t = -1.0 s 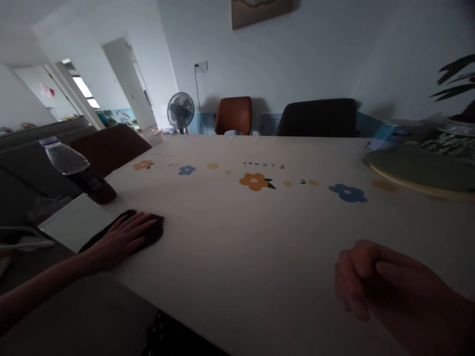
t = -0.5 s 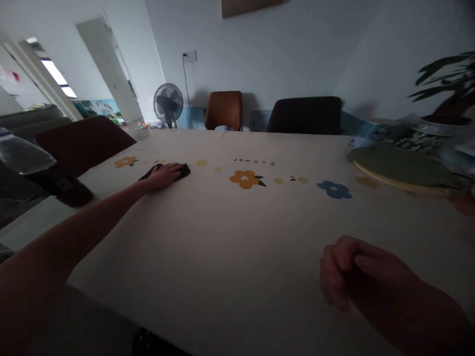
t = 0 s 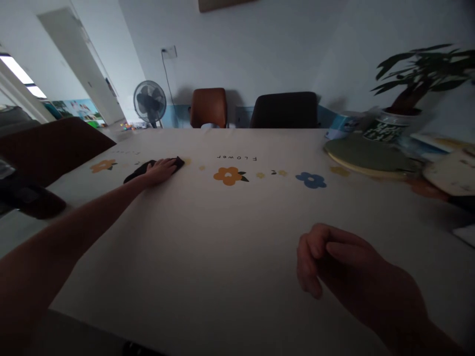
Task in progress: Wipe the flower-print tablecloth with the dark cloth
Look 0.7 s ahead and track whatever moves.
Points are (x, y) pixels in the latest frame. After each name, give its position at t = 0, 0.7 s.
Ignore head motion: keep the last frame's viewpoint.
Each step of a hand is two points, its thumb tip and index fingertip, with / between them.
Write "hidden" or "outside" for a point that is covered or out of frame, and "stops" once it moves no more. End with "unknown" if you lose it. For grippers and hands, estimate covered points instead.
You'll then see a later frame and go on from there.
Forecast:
dark cloth: (154, 169) (259, 254)
left hand: (175, 166)/(177, 160) (285, 298)/(298, 267)
right hand: (315, 244)/(320, 259) (339, 235)/(338, 250)

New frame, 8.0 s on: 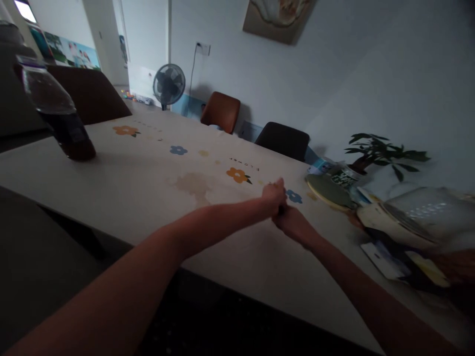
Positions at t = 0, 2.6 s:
dark cloth: (281, 210) (317, 191)
right hand: (274, 216)/(271, 219) (313, 194)/(317, 194)

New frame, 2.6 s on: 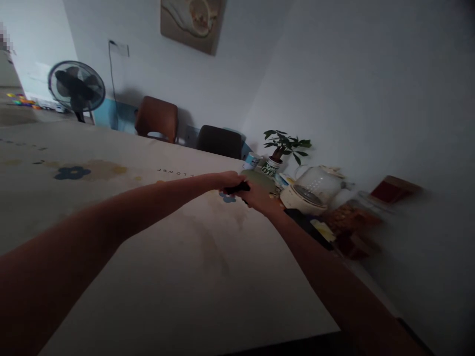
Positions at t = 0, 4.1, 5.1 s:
dark cloth: (237, 188) (86, 285) (86, 285)
left hand: (247, 175)/(240, 182) outside outside
right hand: (234, 191)/(238, 190) (93, 206)/(91, 230) (13, 185)/outside

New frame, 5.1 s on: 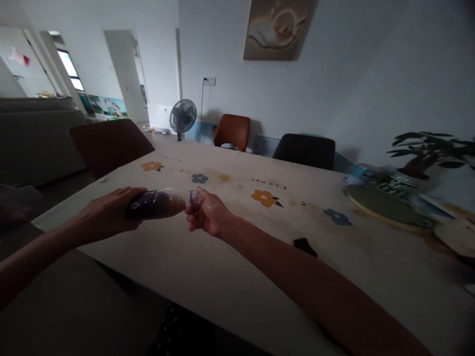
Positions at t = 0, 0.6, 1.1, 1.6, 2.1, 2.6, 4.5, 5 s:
clear plastic bottle of dark drink: (161, 204) (164, 198) (161, 189) (180, 186) (198, 185) (217, 185) hidden (243, 189)
left hand: (135, 217)/(147, 193) (137, 207)/(149, 187) (142, 205)/(148, 183) unknown
right hand: (198, 190)/(188, 200) (196, 193)/(192, 198) (183, 186)/(186, 185) (230, 157)/(230, 154) (254, 176)/(248, 180) (246, 180)/(248, 184) (283, 165)/(278, 170) unknown

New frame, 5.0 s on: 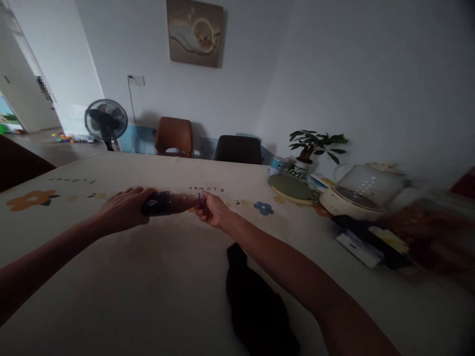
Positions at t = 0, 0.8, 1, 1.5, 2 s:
clear plastic bottle of dark drink: (171, 203) (154, 201) (135, 209) (44, 243) (6, 291)
left hand: (144, 215)/(156, 195) (140, 226)/(144, 201) (119, 240)/(123, 211) (11, 296)/(33, 244) outside

